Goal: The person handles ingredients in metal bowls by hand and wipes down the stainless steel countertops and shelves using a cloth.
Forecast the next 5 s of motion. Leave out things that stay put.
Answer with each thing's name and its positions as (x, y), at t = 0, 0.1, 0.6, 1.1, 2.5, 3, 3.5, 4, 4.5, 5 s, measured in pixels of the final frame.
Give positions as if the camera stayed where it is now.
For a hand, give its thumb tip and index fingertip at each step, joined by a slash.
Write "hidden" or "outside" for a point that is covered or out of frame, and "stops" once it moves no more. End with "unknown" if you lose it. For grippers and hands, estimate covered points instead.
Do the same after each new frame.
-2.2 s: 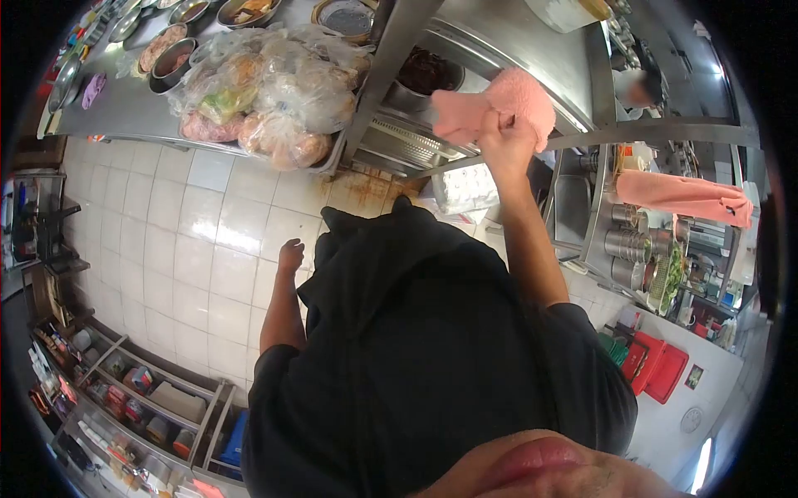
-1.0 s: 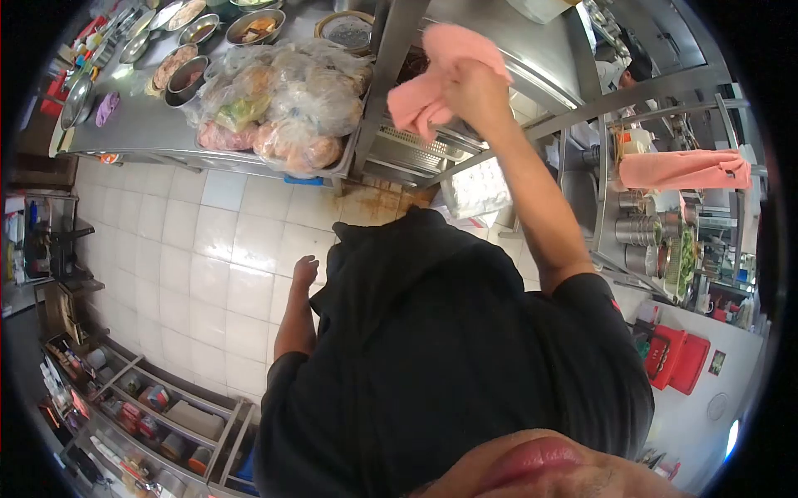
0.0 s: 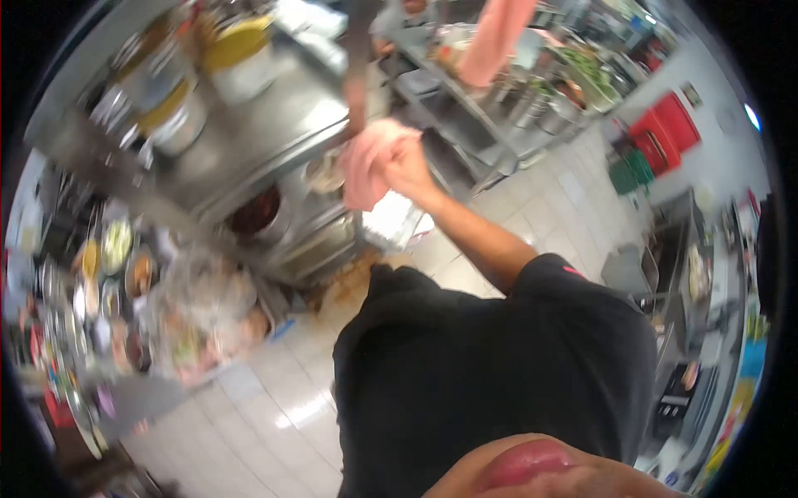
pink cloth: (372, 159) (380, 160) (443, 174) (400, 143) (317, 59) (319, 60) (308, 45) (305, 52) (341, 84) (368, 53)
left hand: (331, 370)/(328, 365) (329, 368)/(326, 363) (307, 344)/(307, 340) (321, 340)/(320, 338) (342, 351)/(338, 349) (340, 359)/(336, 356) (282, 255)/(276, 244) (242, 100)/(232, 71) (219, 79)/(215, 67) (207, 116)/(206, 94)
right hand: (379, 157)/(375, 160) (408, 157)/(397, 157) (454, 127)/(443, 131) (416, 113)/(404, 112) (323, 63)/(324, 57) (298, 64)/(318, 67) (283, 45)/(293, 42) (272, 49)/(284, 53) (327, 64)/(321, 70) (363, 41)/(357, 43)

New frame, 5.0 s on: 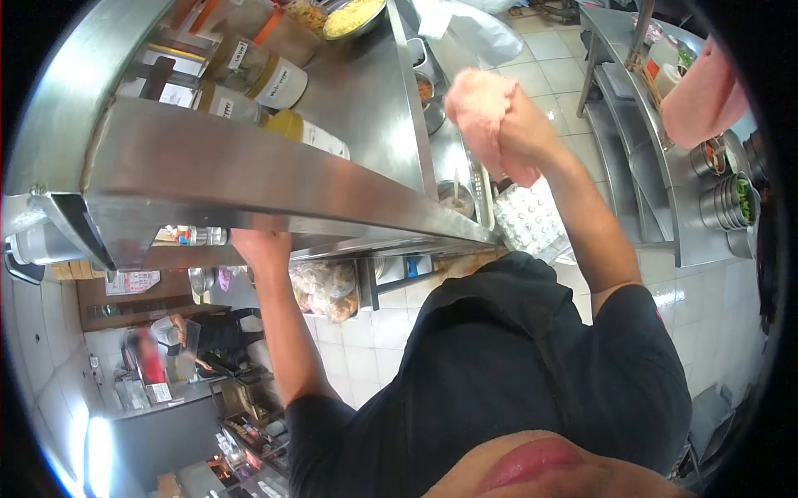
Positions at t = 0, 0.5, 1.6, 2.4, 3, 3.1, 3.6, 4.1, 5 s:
pink cloth: (484, 118) (381, 134) (393, 132) (393, 132) (393, 132) (393, 132) (421, 144) (343, 65) (349, 42)
white tub with yellow lid: (307, 134) (286, 223) (269, 204) stops
metal bowl of yellow food: (353, 16) (353, 16) outside hidden (751, 195) (751, 195) (751, 195) hidden hidden
left hand: (271, 207)/(265, 187) (270, 230)/(256, 216) (279, 237)/(247, 231) (285, 243)/(254, 237) (282, 237)/(253, 232) (279, 237)/(251, 233) (274, 249)/(251, 245) (272, 244)/(250, 244) (259, 226)/(250, 222)
right hand: (469, 105)/(461, 105) (328, 112)/(321, 116) (417, 6)/outside unknown

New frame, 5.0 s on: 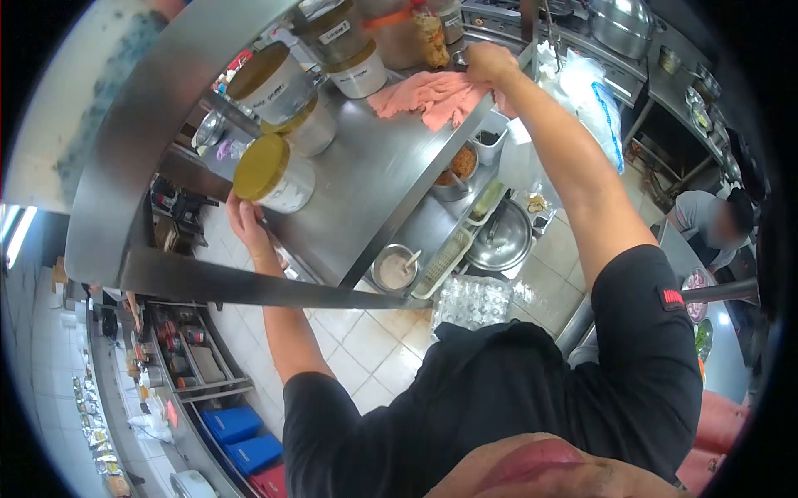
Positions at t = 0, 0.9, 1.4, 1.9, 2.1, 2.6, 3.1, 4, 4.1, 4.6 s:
pink cloth: (430, 96) (430, 96) (430, 96) (430, 96) (430, 96) (464, 78) (471, 84) (454, 59) stops
small metal measuring cup: (460, 59) (387, 125) stops
red-capped bottle of yellowish pieces: (430, 35) (429, 27) (427, 22) (388, 45) (390, 54) stops
right hand: (478, 68)/(473, 62) (413, 44)/(430, 27) (410, 43)/(429, 24) (382, 59)/(397, 34) (420, 81)/(415, 66) (447, 98)/(431, 93) (456, 75)/(445, 65) (371, 42)/(388, 17) (366, 46)/(384, 20) (415, 121)/(414, 115)

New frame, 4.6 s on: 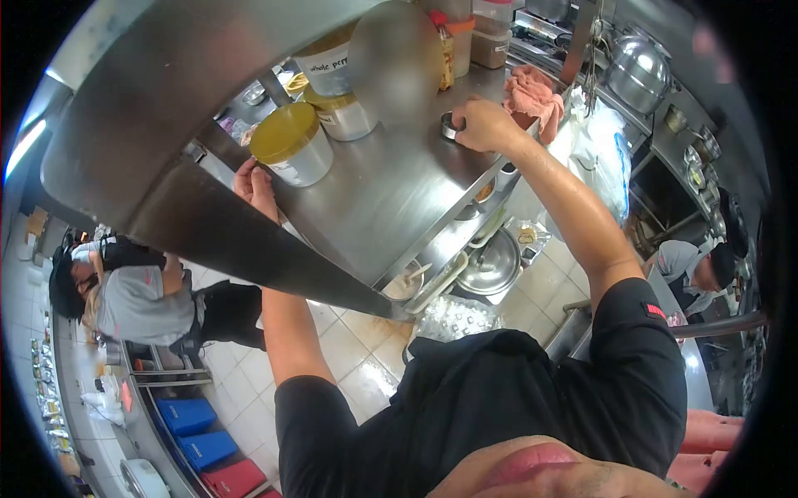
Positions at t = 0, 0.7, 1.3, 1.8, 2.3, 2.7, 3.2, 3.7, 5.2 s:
pink cloth: (534, 97) (534, 97) (520, 98) (499, 91) (517, 95) (518, 100) (521, 101) (472, 156) (502, 96)
right hand: (465, 133)/(463, 127) outside (502, 115)/(499, 108) (472, 74)/(467, 72) (503, 101)/(485, 86) (507, 86)/(494, 73) (519, 96)/(519, 88) (473, 143)/(461, 133) (492, 96)/(479, 80)

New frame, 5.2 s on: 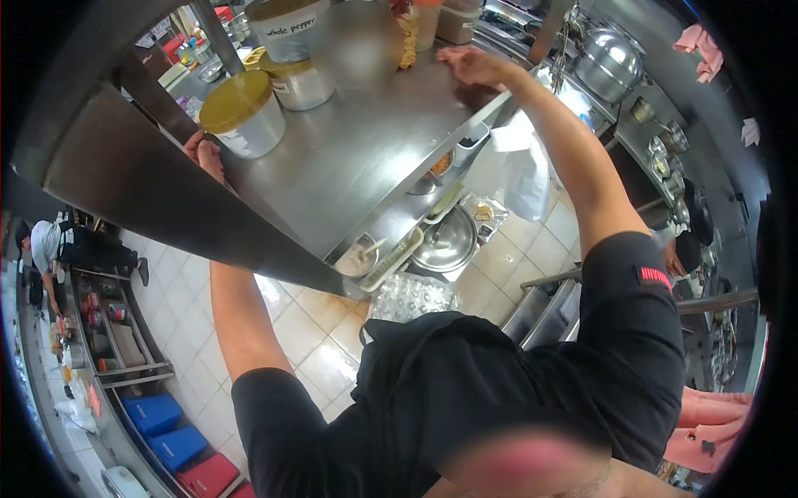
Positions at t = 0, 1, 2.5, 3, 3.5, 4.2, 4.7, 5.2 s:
pink cloth: (466, 67) (456, 86) (480, 74) (466, 86) (452, 101) (464, 75) (444, 56) (437, 58)
right hand: (456, 68)/(443, 53) (453, 79)/(447, 76) (479, 84)/(465, 82) (474, 90)/(467, 89) (463, 95)/(458, 95) (468, 77)/(448, 75) (433, 59)/(432, 56) (427, 63)/(428, 60)

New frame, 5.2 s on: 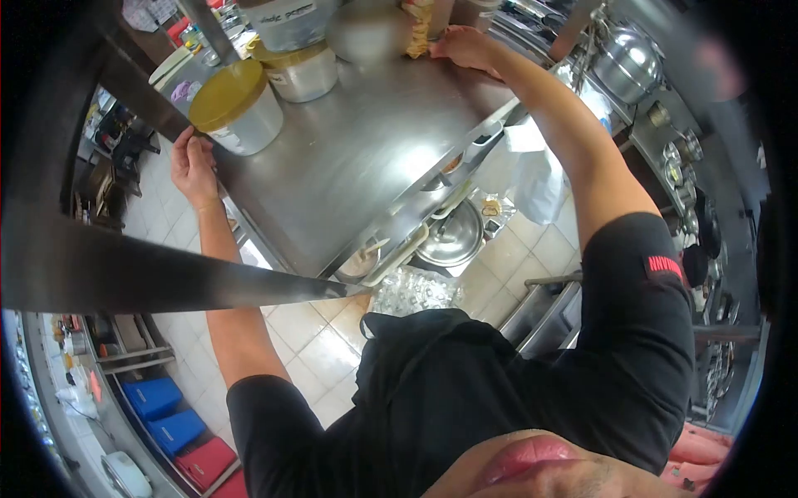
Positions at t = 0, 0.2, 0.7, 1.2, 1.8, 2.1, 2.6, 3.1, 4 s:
pink cloth: (451, 49) (455, 47) (510, 56) (398, 150) (505, 294) (524, 217) (517, 115) (560, 53) (511, 60)
right hand: (440, 53)/(442, 51) (446, 49)/(439, 46) (512, 64)/(502, 58) (391, 145)/(381, 135) (502, 266)/(500, 270) (535, 218)/(526, 184) (538, 92)/(536, 76) (508, 39)/(507, 23) (503, 65)/(492, 49)

